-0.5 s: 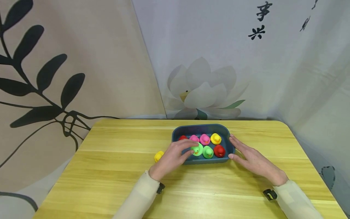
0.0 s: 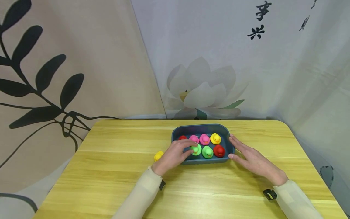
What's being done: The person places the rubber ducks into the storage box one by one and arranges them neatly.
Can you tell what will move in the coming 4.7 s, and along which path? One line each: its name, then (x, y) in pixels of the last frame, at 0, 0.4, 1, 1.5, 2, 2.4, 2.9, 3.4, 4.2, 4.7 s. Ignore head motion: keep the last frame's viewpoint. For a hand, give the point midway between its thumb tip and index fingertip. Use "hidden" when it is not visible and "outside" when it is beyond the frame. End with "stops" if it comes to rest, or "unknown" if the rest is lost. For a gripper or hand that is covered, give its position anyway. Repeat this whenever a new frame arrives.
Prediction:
left hand: (193, 149) (193, 151) (194, 153) (195, 151) (188, 145) (180, 147) (168, 149) (162, 152) (157, 155) (156, 158)

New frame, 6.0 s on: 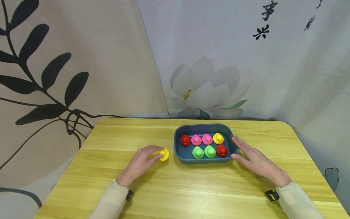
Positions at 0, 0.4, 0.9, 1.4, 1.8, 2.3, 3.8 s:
yellow rubber duck: (164, 155) (167, 151) (172, 148) (179, 147) (183, 146) (186, 148) (187, 152)
left hand: (161, 153) (163, 150) (168, 147) (176, 146) (180, 145) (183, 146) (186, 151)

